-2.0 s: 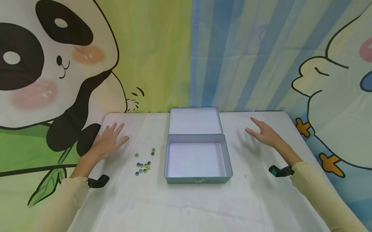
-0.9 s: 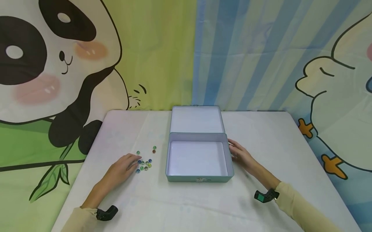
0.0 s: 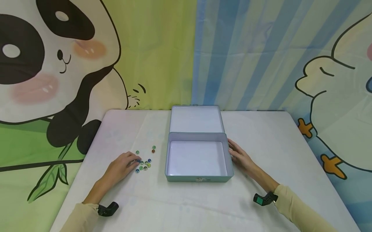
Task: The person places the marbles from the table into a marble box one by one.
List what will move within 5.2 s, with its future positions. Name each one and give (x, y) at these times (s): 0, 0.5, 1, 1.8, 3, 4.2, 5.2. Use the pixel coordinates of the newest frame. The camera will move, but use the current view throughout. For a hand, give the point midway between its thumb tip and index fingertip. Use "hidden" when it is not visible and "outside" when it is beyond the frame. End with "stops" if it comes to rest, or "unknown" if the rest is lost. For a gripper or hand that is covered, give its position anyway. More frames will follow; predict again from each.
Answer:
blue glass marble: (139, 161) (139, 161) (137, 159) (141, 155) (164, 144) (218, 150) (219, 153)
left hand: (137, 163) (137, 163) (135, 161) (139, 158) (163, 146) (218, 151) (219, 154)

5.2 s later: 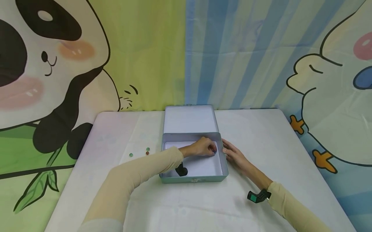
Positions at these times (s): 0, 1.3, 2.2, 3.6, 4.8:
blue glass marble: (214, 152) (171, 168) stops
blue glass marble: (131, 174) (131, 174) (131, 173) (132, 173) (140, 172)
left hand: (214, 154) (150, 142) (131, 176) (130, 176) (139, 176)

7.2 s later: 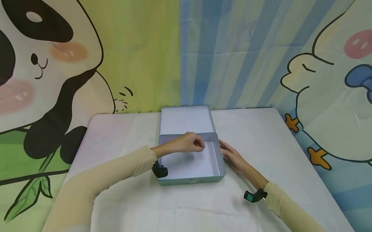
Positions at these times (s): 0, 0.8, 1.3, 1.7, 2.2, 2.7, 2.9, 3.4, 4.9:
blue glass marble: (203, 148) hidden hidden (204, 156) stops
dark blue glass marble: (140, 165) (140, 165) (140, 165) (140, 165) (140, 165) (140, 165) (140, 165) (140, 165) (145, 157)
left hand: (202, 150) (213, 154) (213, 151) (202, 143) (172, 142) (149, 152) (142, 156) (136, 161) (144, 159)

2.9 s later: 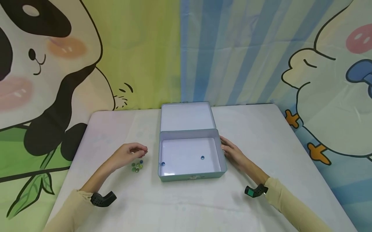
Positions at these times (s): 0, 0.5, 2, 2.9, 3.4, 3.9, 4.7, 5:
dark blue glass marble: (141, 162) (141, 162) (146, 154) (163, 147) (179, 141) (203, 140) hidden hidden
left hand: (143, 153) (137, 158) (145, 156) (161, 149) (178, 143) (202, 142) (215, 152) (215, 152)

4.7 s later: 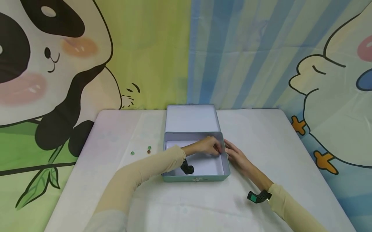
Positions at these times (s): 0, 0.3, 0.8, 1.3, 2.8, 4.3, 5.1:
dark blue glass marble: hidden hidden (218, 154) (210, 155) stops
clear green glass marble: hidden hidden hidden hidden (137, 164) (141, 160) (151, 152)
left hand: (219, 154) (219, 155) (218, 154) (201, 141) (133, 162) (138, 161) (149, 153)

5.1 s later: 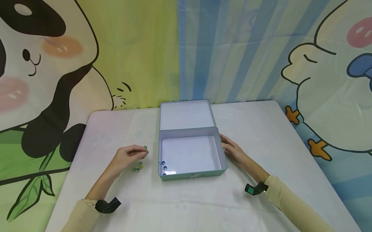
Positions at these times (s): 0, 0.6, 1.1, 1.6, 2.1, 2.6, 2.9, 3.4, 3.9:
clear green glass marble: (146, 152) (163, 144) (185, 140) (206, 142) hidden hidden hidden (211, 151) (211, 151)
left hand: (144, 153) (160, 146) (183, 142) (205, 143) (212, 151) (213, 150) (213, 150) (211, 145) (186, 144)

